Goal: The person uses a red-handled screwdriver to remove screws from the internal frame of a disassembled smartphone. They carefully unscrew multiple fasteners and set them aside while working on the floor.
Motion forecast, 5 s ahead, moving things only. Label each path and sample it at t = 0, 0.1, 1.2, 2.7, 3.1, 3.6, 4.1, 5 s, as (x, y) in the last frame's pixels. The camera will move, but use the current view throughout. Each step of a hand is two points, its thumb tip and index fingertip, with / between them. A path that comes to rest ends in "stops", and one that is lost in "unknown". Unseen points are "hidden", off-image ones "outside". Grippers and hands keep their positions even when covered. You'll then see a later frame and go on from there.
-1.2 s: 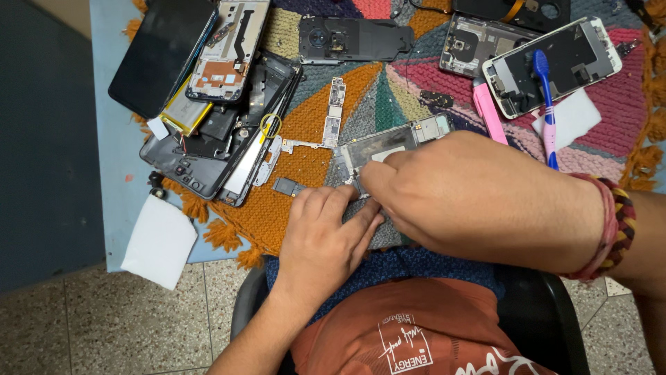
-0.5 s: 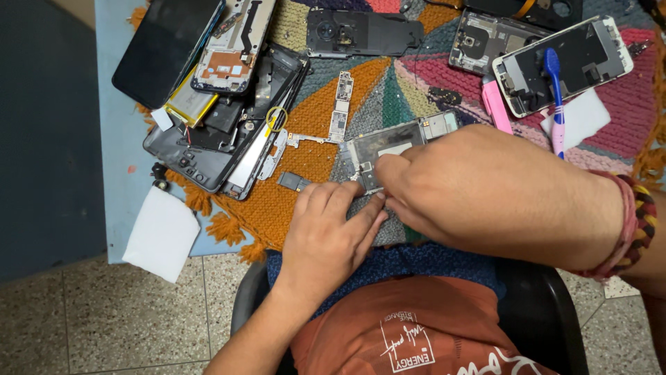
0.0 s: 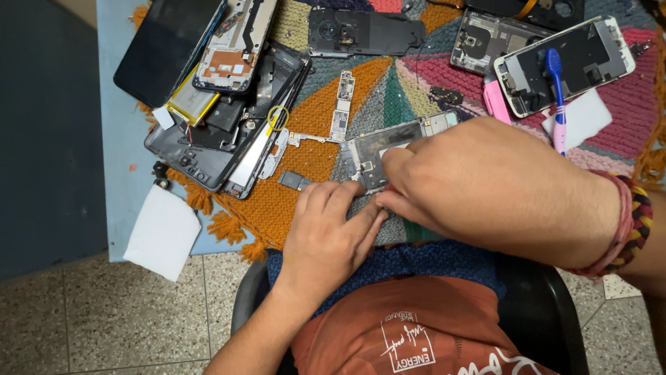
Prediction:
red-handled screwdriver: hidden (391, 189) (459, 153) (432, 193) hidden hidden hidden hidden
silver smartphone internal frame: (402, 149) (402, 149) (405, 154) (409, 158) stops
left hand: (381, 219)/(378, 200) (381, 218)/(374, 203) (382, 222)/(375, 210) (392, 233)/(387, 209) (390, 235)/(386, 210) stops
right hand: (390, 208)/(413, 180) (391, 209)/(410, 176) (462, 174)/(472, 119) (428, 215)/(427, 180) (458, 232)/(437, 228) (464, 243)/(428, 234) (417, 234)/(435, 209) (426, 242)/(416, 225)

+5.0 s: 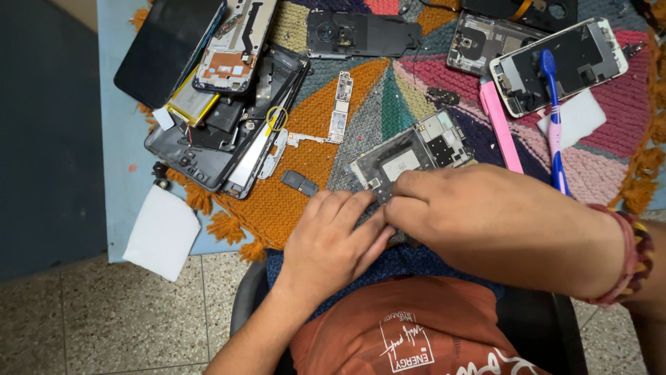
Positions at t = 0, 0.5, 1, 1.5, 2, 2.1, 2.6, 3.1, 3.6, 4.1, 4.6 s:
red-handled screwdriver: hidden hidden hidden hidden hidden hidden hidden (469, 283) (458, 263) (457, 210) (439, 197)
right hand: (426, 239)/(416, 222) (420, 233)/(423, 214) (434, 230)/(409, 204) (489, 316)/(484, 271) (480, 332)/(472, 291) (479, 333)/(473, 294) (487, 334)/(478, 300) (460, 296)/(454, 261) (447, 277)/(442, 249) (444, 227)/(458, 180) (429, 213)/(440, 173)

